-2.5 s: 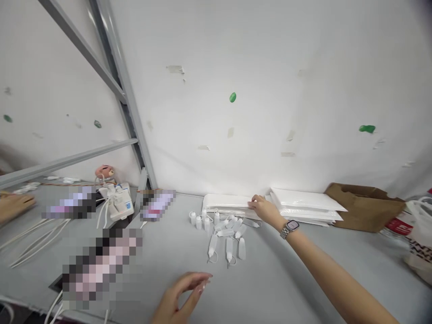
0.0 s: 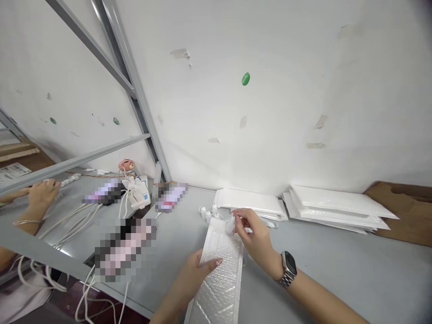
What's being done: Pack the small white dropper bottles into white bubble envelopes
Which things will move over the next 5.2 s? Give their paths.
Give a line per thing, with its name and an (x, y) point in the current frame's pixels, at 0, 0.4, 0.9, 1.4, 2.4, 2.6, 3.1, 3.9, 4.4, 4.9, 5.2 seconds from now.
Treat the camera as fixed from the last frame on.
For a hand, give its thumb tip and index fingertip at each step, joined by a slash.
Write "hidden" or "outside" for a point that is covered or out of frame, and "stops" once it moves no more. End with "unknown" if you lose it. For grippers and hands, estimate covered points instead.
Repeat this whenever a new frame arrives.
white bubble envelope: (220, 274) (222, 277) (217, 277) (208, 289) (204, 287) (202, 289) (196, 289) (231, 284) (225, 280) (222, 294) (222, 295)
small white dropper bottle: (208, 217) (208, 217) (208, 217) (215, 214) (208, 234) hidden hidden hidden hidden hidden hidden
small white dropper bottle: hidden hidden hidden hidden (205, 218) (205, 218) (207, 214) (235, 229) hidden hidden hidden
left hand: (223, 256)/(224, 253) (219, 247)/(220, 267) (213, 243)/(218, 258) (204, 250)/(210, 265) (195, 248)/(209, 255) (196, 248)/(209, 254) (189, 250)/(194, 251) (224, 243)/(230, 244) (215, 236)/(222, 237) (230, 259)/(228, 252) (218, 240)/(221, 247)
right hand: (237, 218)/(233, 218) (231, 219)/(231, 221) (217, 236)/(231, 252) (215, 212)/(214, 212) (209, 230)/(211, 233) (204, 238)/(212, 255) (206, 211)/(206, 213) (234, 223)/(235, 231) (238, 225)/(240, 215) (235, 248)/(225, 245) (233, 243)/(228, 243)

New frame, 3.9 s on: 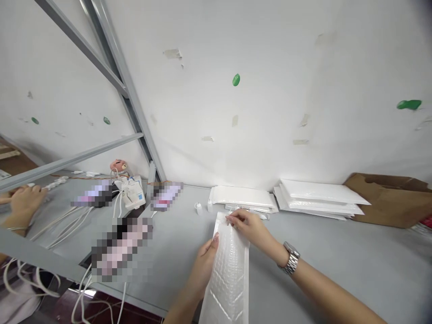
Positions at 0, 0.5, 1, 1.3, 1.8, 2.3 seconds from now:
white bubble envelope: (227, 270) (222, 268) (220, 279) (220, 280) (334, 202) (330, 191)
left hand: (220, 234)/(226, 236) (212, 228)/(218, 230) (226, 248)/(224, 243) (214, 232)/(217, 239) (203, 228)/(208, 224) (204, 236)/(208, 231)
right hand: (229, 216)/(230, 223) (232, 217)/(235, 208) (230, 238)/(221, 237) (228, 233)/(223, 234) (374, 202)/(366, 204) (307, 194)/(295, 188)

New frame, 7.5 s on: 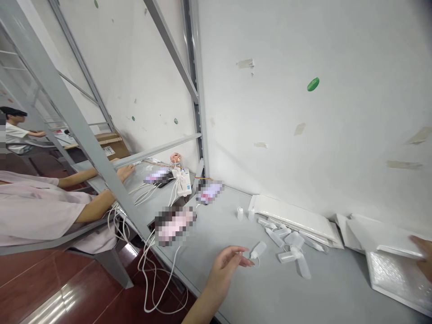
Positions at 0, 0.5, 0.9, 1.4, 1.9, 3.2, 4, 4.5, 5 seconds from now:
white bubble envelope: (402, 279) (402, 279) (402, 279) (402, 279) (402, 279) outside outside outside outside
left hand: (242, 249)/(247, 250) (244, 251)/(249, 252) (248, 252)/(253, 255) stops

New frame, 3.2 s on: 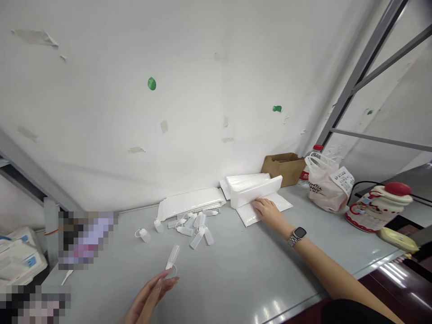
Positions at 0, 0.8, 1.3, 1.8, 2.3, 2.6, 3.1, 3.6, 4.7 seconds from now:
white bubble envelope: (191, 202) (191, 202) (191, 202) (191, 202) (189, 201) (189, 201) (188, 203) (139, 284) (183, 290)
small white dropper bottle: (173, 257) (173, 257) (173, 257) (173, 257) (173, 257) (173, 257) (173, 257) hidden (178, 206)
right hand: (256, 207)/(252, 205) (260, 215)/(259, 205) (241, 207)/(236, 202) (217, 199)/(212, 197) (215, 196)/(216, 199) (215, 195)/(215, 201) (216, 191)/(214, 193) (188, 275)/(205, 279) (179, 213)/(177, 201)

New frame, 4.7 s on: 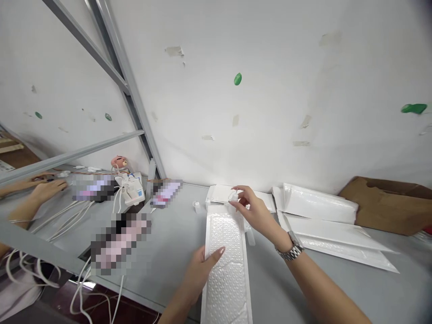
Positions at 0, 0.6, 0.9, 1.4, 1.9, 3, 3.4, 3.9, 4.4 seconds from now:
white bubble envelope: (226, 268) (227, 270) (224, 269) (222, 268) (222, 269) (208, 267) (217, 268) (221, 270) (218, 272)
small white dropper bottle: (234, 195) (228, 201) (225, 214) (222, 216) hidden hidden hidden hidden hidden
small white dropper bottle: hidden hidden hidden hidden hidden (231, 209) (230, 214) (229, 219) hidden
left hand: (225, 246)/(227, 245) (216, 243)/(224, 243) (216, 241)/(224, 242) (212, 239)/(216, 239) (211, 239)/(218, 239) (192, 237)/(194, 235) (212, 239)/(216, 240) (216, 240)/(221, 248) (211, 241)/(218, 242)
right hand: (233, 202)/(233, 190) (228, 206)/(227, 194) (222, 217)/(221, 211) (223, 212)/(224, 212) (219, 216)/(229, 229) (235, 215)/(234, 213) (238, 215)/(239, 220) (229, 218)/(226, 220) (217, 230)/(228, 240)

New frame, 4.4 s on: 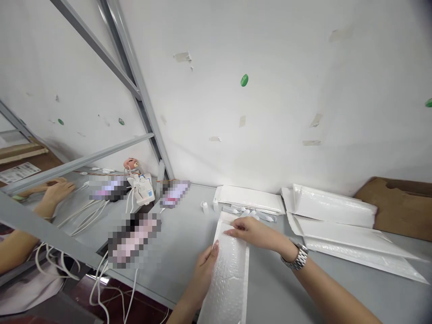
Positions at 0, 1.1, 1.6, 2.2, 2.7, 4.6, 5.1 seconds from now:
white bubble envelope: (227, 272) (231, 269) (229, 267) (228, 270) (237, 274) (370, 235) (368, 235)
small white dropper bottle: hidden (236, 207) (229, 214) hidden hidden hidden hidden
left hand: (220, 241)/(226, 243) (219, 238)/(221, 238) (217, 237)/(221, 236) (217, 236)/(222, 236) (241, 263)/(239, 258) unknown
right hand: (225, 230)/(237, 240) (235, 207)/(233, 192) (227, 214)/(227, 210) (224, 219)/(233, 228) (240, 232)/(232, 233) (306, 240)/(301, 227) (262, 227)/(255, 220)

